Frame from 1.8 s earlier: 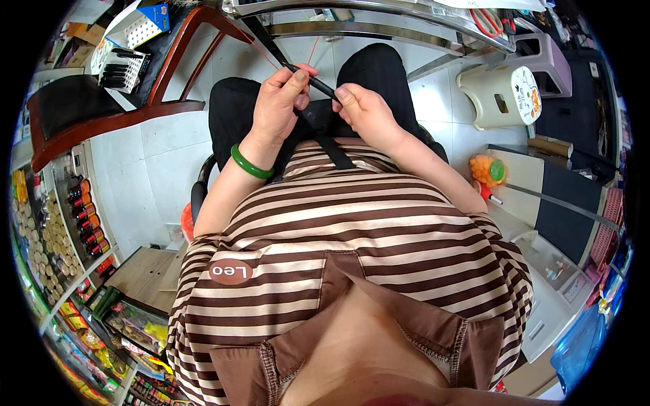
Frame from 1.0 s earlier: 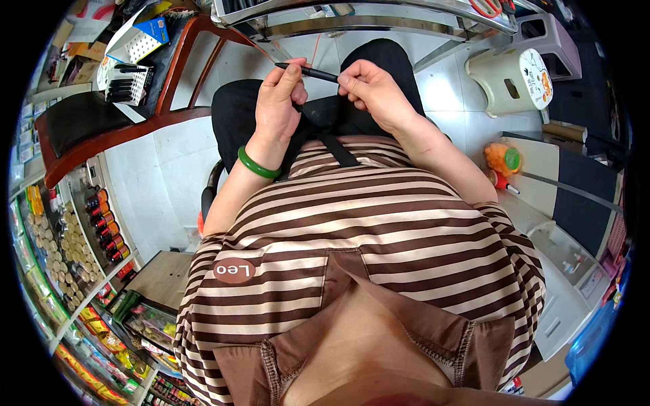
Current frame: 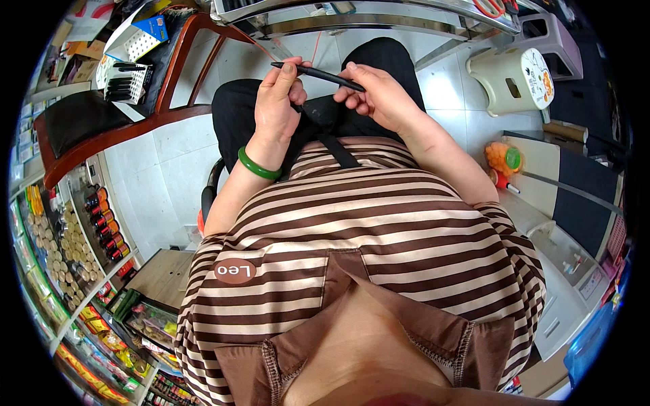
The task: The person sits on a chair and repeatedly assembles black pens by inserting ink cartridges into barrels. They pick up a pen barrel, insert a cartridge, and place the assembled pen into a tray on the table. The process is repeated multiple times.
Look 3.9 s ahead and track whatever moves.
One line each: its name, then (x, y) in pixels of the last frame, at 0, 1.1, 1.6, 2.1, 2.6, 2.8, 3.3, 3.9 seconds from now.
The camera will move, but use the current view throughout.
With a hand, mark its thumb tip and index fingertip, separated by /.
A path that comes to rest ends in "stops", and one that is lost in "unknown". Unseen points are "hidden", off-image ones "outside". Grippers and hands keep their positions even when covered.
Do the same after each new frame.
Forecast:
black pen barrel: (329, 77) (355, 66) (348, 76) (378, 48) outside outside outside outside
black pen tip section: (281, 65) (134, 174) (187, 253) (166, 225) (242, 107) (239, 104) hidden hidden
black pen cap: (298, 108) (153, 187) hidden hidden hidden hidden hidden hidden
thin ink cartridge: hidden (162, 151) (207, 236) hidden hidden hidden hidden hidden
left hand: (287, 64)/(299, 60) (129, 179)/(136, 168) (182, 254)/(186, 250) (162, 222)/(165, 215) (243, 107)/(252, 104) (243, 105)/(251, 102) unknown
right hand: (346, 72)/(343, 81) (371, 63)/(370, 63) (362, 70)/(361, 72) (390, 39)/(385, 41) outside outside outside outside

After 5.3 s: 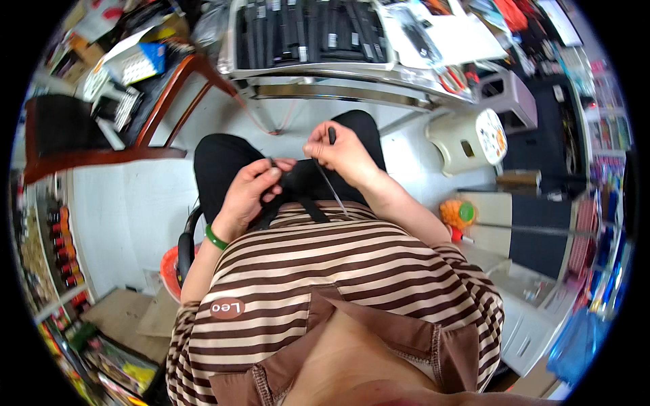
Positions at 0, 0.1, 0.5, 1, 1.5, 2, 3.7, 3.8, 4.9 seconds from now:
black pen barrel: (332, 136) (318, 152) (318, 174) (317, 178) (321, 183) (329, 170) (325, 177) (321, 174) (318, 179)
black pen tip section: (272, 163) (279, 169) (287, 185) (281, 180) (176, 173) hidden (281, 162) (277, 160) (259, 155)
thin ink cartridge: (331, 187) (319, 196) (316, 202) (316, 205) (295, 185) (310, 170) (301, 182) (296, 180) (287, 176)
left hand: (277, 169)/(286, 170) (283, 178)/(291, 175) (290, 193)/(295, 196) (292, 187)/(292, 190) (186, 173)/(190, 179) (159, 295)/(159, 301) (281, 163)/(295, 162) (282, 163)/(295, 164) (265, 155)/(277, 161)
right hand: (309, 147)/(316, 144) (294, 165)/(303, 162) (296, 185)/(307, 186) (299, 195)/(305, 192) (306, 190)/(310, 194) (315, 176)/(312, 177) (300, 183)/(302, 178) (300, 182)/(304, 176) (297, 182)/(295, 188)

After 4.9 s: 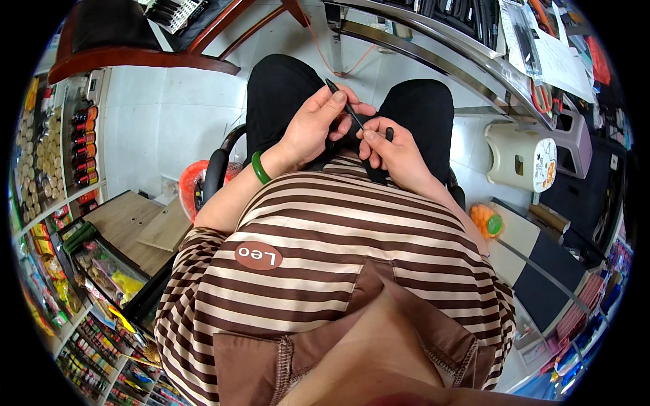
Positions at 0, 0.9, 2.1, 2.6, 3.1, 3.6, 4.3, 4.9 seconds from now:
black pen barrel: (389, 135) (379, 112) (349, 104) (343, 110) (333, 101) (336, 100) (341, 100) (346, 110)
black pen tip section: (334, 88) (295, 76) (320, 79) (310, 84) (299, 80) (304, 78) (308, 77) (313, 81)
thin ink cartridge: (357, 121) (333, 96) hidden hidden hidden hidden hidden hidden
left hand: (341, 90)/(353, 101) (299, 72)/(313, 76) (330, 82)/(345, 90) (322, 81)/(340, 88) (317, 80)/(337, 84) (321, 79)/(340, 84) (323, 81)/(344, 85) (329, 86)/(347, 94)
right hand: (367, 131)/(360, 136) (409, 107)/(390, 108) (368, 113)/(359, 117) (372, 112)/(361, 123) (370, 111)/(361, 121) (372, 112)/(364, 125) (372, 110)/(361, 120) (374, 117)/(362, 129)

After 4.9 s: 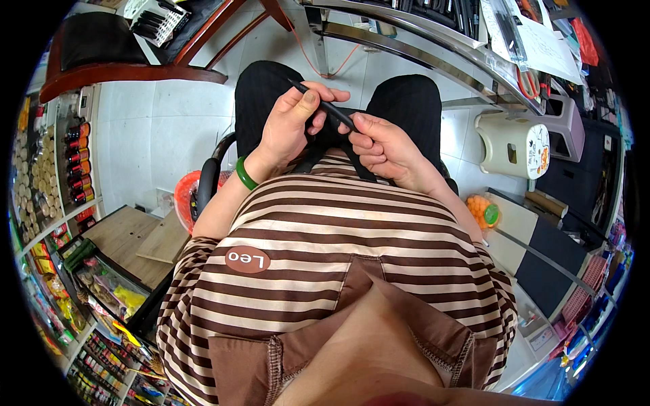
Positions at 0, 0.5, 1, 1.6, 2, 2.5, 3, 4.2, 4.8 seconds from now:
black pen barrel: (334, 112) (355, 83) (339, 98) (339, 98) (339, 98) (339, 98) (339, 98) (339, 98) (346, 106)
black pen tip section: (299, 86) (325, 83) (328, 94) (331, 105) (331, 105) (331, 105) (331, 105) (331, 105) (340, 113)
left hand: (310, 89)/(329, 96) (376, 82)/(392, 88) (365, 59)/(371, 68) (225, 96)/(229, 97) (242, 103)/(239, 96) (242, 97)/(242, 91) (231, 116)/(232, 113) (214, 134)/(215, 129) (210, 135)/(213, 132)
right hand: (358, 116)/(347, 129) (398, 94)/(395, 95) (439, 99)/(438, 99) (396, 97)/(395, 99) (342, 79)/(345, 77) (348, 88)/(351, 87) (355, 110)/(358, 111) (345, 116)/(348, 117) (347, 108)/(351, 110)

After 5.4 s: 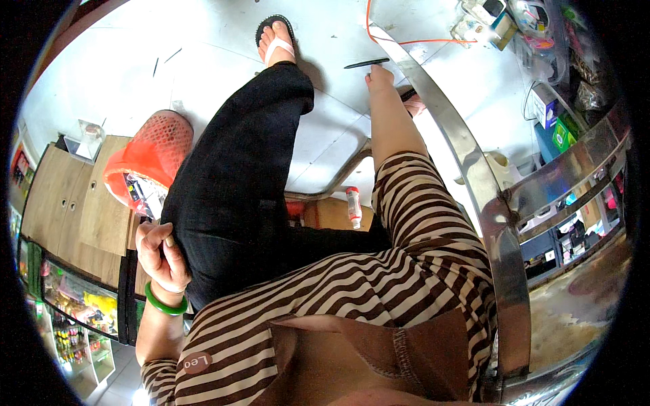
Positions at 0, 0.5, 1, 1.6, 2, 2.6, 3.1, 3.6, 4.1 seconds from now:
black pen barrel: (367, 63) (364, 58) (360, 84) (402, 272) (452, 321) (487, 348) (536, 326) (540, 309) (541, 306)
black pen tip section: (350, 66) (350, 64) (343, 95) (376, 277) (440, 327) (485, 355) (533, 334) (539, 313) (539, 310)
left hand: (167, 238)/(168, 228) (164, 232)/(166, 223) (164, 228)/(169, 220) (202, 206)/(201, 196) (439, 335)/(456, 338) (510, 316)/(527, 316) (519, 293)/(532, 290) stops
right hand: (371, 64)/(374, 67) (368, 52)/(369, 57) (354, 79)/(355, 84) (391, 215)/(384, 208) (448, 288)/(450, 282) (500, 329)/(497, 323) (545, 310)/(546, 303) (550, 290)/(549, 283) (550, 287)/(549, 280)

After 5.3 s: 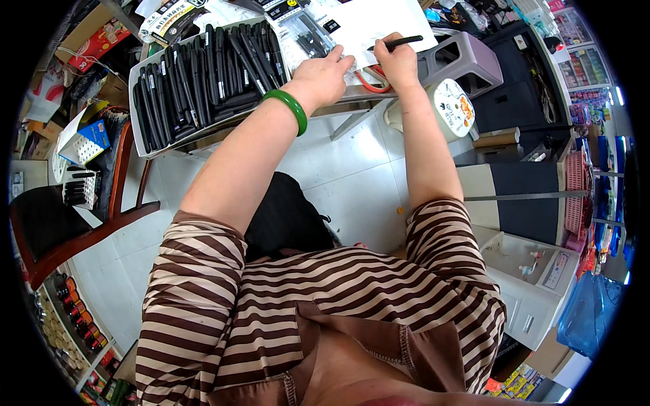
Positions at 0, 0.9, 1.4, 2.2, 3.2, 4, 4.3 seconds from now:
black pen barrel: (399, 42) (433, 110) (327, 211) (181, 237) (208, 233) (184, 256) (178, 260)
black pen tip section: (373, 48) (383, 101) (285, 233) hidden hidden (211, 263) (206, 263)
black pen cap: hidden (311, 123) (265, 248) hidden (231, 256) (231, 249) (231, 260)
left hand: (335, 80)/(349, 58) (339, 86)/(346, 57) (248, 217)/(309, 172) (185, 245)/(204, 252) (206, 240)/(224, 249) (183, 254)/(188, 245) (176, 257)/(179, 251)
right hand: (376, 44)/(382, 46) (407, 99)/(404, 97) (294, 227)/(297, 222) (233, 272)/(240, 264) (238, 261)/(241, 268) (238, 261)/(242, 261) (240, 269)/(237, 265)

